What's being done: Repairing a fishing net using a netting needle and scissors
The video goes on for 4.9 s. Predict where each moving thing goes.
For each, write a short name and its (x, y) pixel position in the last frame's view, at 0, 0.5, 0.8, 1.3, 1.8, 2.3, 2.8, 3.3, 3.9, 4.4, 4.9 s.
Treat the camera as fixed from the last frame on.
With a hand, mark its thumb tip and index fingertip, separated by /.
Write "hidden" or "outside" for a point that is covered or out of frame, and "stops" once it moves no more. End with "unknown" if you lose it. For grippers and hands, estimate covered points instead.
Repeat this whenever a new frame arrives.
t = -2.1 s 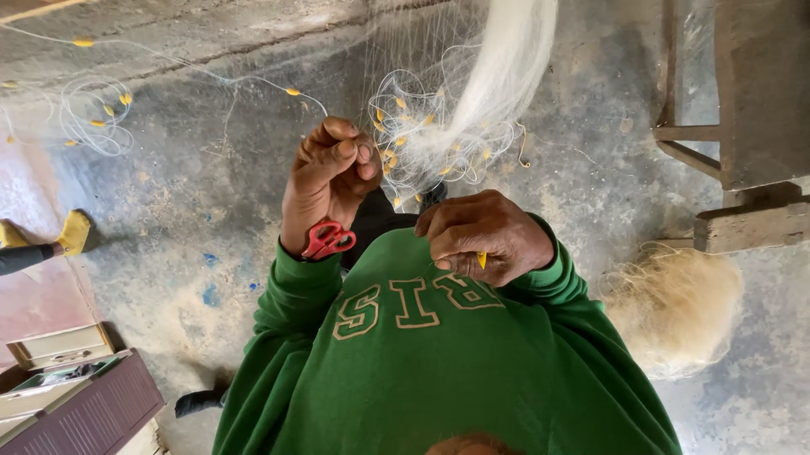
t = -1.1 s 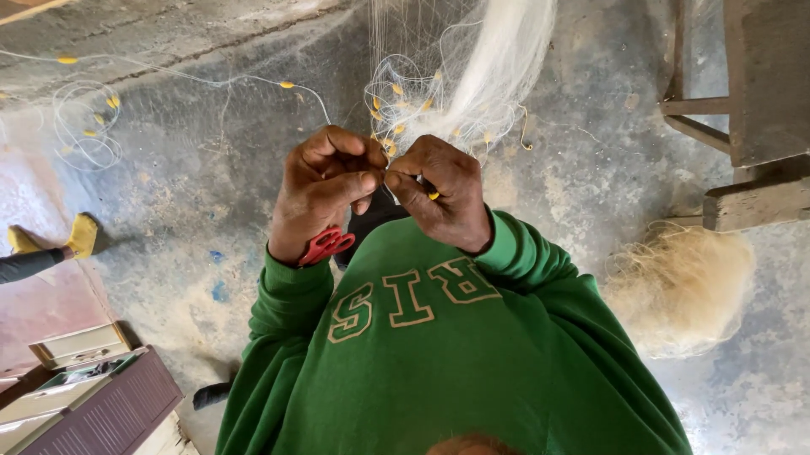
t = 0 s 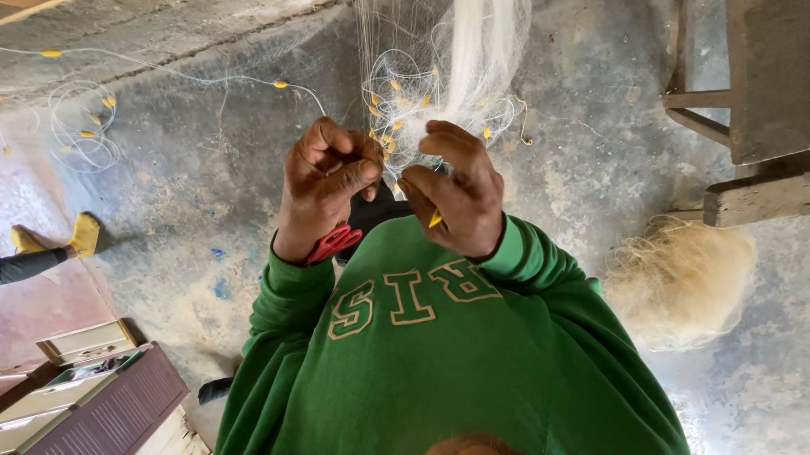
yellow netting needle: (435, 219) (492, 258) (462, 226) (470, 233) (478, 238) (468, 214) (383, 170) (380, 184) (443, 207) (395, 190) (416, 262)
white fishing net: (468, 70) (470, 80) (469, 83) (459, 78) (453, 81) (453, 77) (435, 71) (438, 78) (451, 82) stops
white line with yellow floats: (280, 85) (280, 94) (278, 95) (272, 94) (270, 100) (272, 96) (258, 93) (259, 97) (273, 93) stops
red-handled scissors: (334, 243) (335, 246) (334, 248) (330, 245) (328, 248) (339, 253) (339, 262) (343, 265) (332, 249) (330, 255) (335, 250)
left hand: (373, 169)/(351, 153) (373, 171)/(345, 167) (373, 172)/(345, 168) (371, 170)/(340, 164) (366, 173)/(335, 169) (372, 174)/(334, 176) (372, 181)/(335, 194) (380, 188)/(341, 200) (368, 171)/(336, 179) (366, 181)/(332, 187) (374, 178)/(336, 185)
right hand: (405, 171)/(409, 178) (468, 236)/(459, 199) (431, 192)/(427, 182) (437, 203)/(432, 197) (446, 211)/(441, 203) (474, 219)/(433, 182) (389, 170)/(386, 168) (384, 188)/(378, 172) (449, 189)/(439, 195) (407, 181)/(402, 185) (412, 265)/(399, 264)

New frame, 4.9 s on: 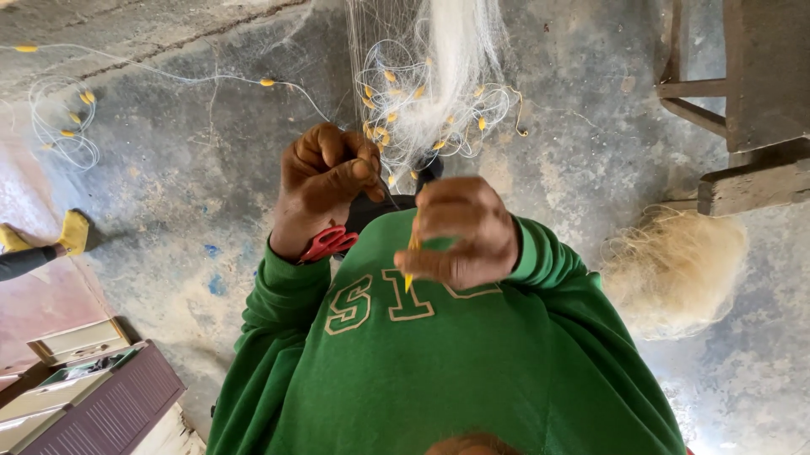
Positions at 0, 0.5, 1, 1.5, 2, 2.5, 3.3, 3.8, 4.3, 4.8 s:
yellow netting needle: (413, 253) (420, 313) (413, 253) (443, 245) (431, 164) (446, 174) (563, 118) (414, 187) (407, 182) (406, 181)
white fishing net: (447, 70) (438, 71) (430, 74) (426, 76) (427, 69) (420, 75) (413, 93) (424, 91) stops
white line with yellow floats: (266, 82) (263, 83) (262, 87) (259, 94) (256, 106) (251, 107) (247, 116) (258, 107) stops
red-handled scissors: (329, 243) (318, 237) (318, 241) (327, 254) (338, 262) (324, 262) (315, 270) (327, 266) (326, 265) (332, 260)
left hand: (368, 168)/(329, 176) (354, 165)/(317, 170) (360, 170)/(317, 176) (353, 176)/(319, 199) (370, 234)/(354, 197) (335, 209)/(350, 211) (313, 188)/(321, 192) (362, 192)/(333, 171) (360, 191)/(325, 168) (359, 177)/(321, 171)
right hand: (409, 256)/(395, 255) (422, 310)/(414, 321) (415, 251)/(406, 258) (447, 247)/(434, 247) (443, 167)/(415, 181) (455, 181)/(428, 174) (537, 117)/(526, 114) (373, 188)/(373, 180) (368, 184)/(370, 186) (367, 183)/(372, 188)

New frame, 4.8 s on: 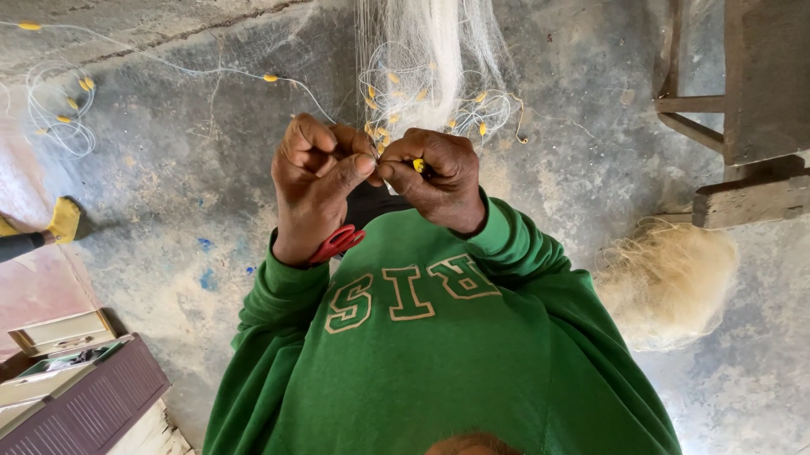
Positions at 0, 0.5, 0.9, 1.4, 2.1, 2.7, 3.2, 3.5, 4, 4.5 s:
yellow netting needle: (418, 164) (453, 178) (471, 185) (467, 184) (383, 165) (420, 211) (391, 165) (382, 203) (439, 230) (518, 332)
red-handled scissors: (338, 243) (337, 239) (335, 240) (334, 242) (339, 254) (337, 249) (328, 256) (330, 254) (328, 252) (331, 245)
left hand: (369, 159)/(332, 152) (367, 158)/(325, 160) (368, 160)/(325, 167) (368, 160)/(326, 173) (367, 173)/(331, 190) (364, 166)/(329, 183) (354, 171)/(316, 183) (356, 169)/(318, 184) (355, 165)/(316, 182) (352, 158)/(314, 177)
right hand: (378, 165)/(383, 170) (415, 176)/(418, 182) (432, 185)/(437, 188) (451, 194)/(434, 173) (396, 162)/(397, 158) (443, 229)/(430, 215) (403, 158)/(393, 153) (401, 197)/(384, 185) (436, 224)/(424, 223) (494, 325)/(491, 333)

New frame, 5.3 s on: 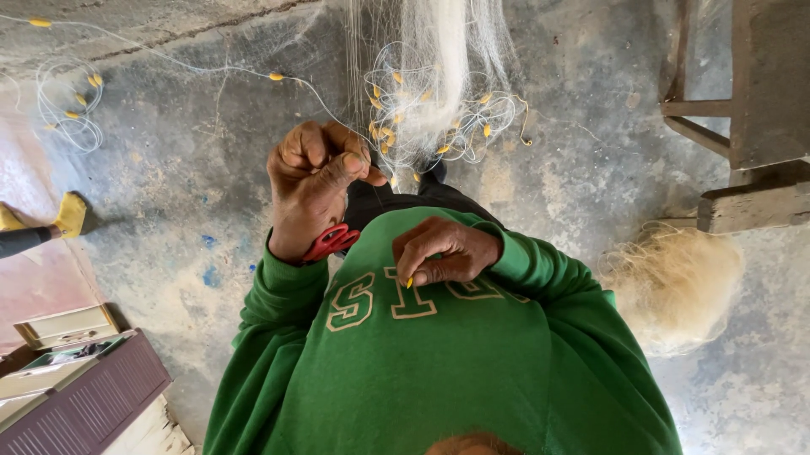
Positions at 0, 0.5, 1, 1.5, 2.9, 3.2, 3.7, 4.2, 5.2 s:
yellow netting needle: (410, 282) (408, 204) (377, 170) (352, 187) (434, 244) (472, 189) (402, 248) (378, 258) (362, 228)
white fishing net: (447, 70) (442, 71) (441, 68) (439, 69) (445, 66) (439, 65) (447, 67) (447, 65) (434, 82)
white line with yellow floats: (276, 77) (271, 82) (269, 87) (269, 89) (277, 74) (271, 73) (278, 77) (276, 76) (259, 100)
red-handled scissors: (332, 241) (335, 250) (337, 255) (341, 255) (336, 240) (330, 239) (338, 241) (337, 247) (329, 266)
left hand: (359, 157)/(319, 177) (363, 169)/(328, 190) (372, 179)/(335, 198) (369, 177)/(335, 190) (366, 157)/(326, 177) (356, 152)/(316, 172) (371, 159)/(336, 180) (380, 180)/(341, 175) (370, 197)/(340, 190)
right hand: (408, 279)/(401, 288) (415, 204)/(402, 206) (391, 165)/(381, 163) (365, 181)/(352, 173) (433, 253)/(427, 265) (465, 205)/(466, 205) (389, 241)/(372, 215) (364, 278)/(347, 223) (372, 224)/(362, 213)

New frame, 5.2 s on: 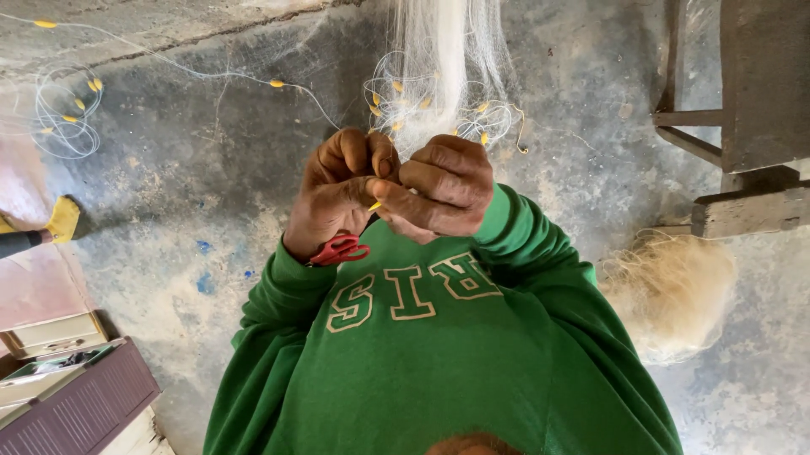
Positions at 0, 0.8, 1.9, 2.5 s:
yellow netting needle: (376, 206) (728, 262) (377, 218) (394, 224)
white fishing net: (445, 70) (441, 76) (448, 47) (441, 45)
white line with yellow floats: (276, 83) (275, 91) (287, 69) (281, 60)
red-handled scissors: (339, 250) (319, 243) (284, 244) (317, 232)
left hand: (381, 182)/(351, 176) (335, 160)/(313, 169) (251, 162)/(236, 170) (302, 166)/(275, 161)
right hand: (386, 202)/(376, 191) (727, 259)/(704, 248) (390, 215)/(379, 208) (404, 219)/(401, 219)

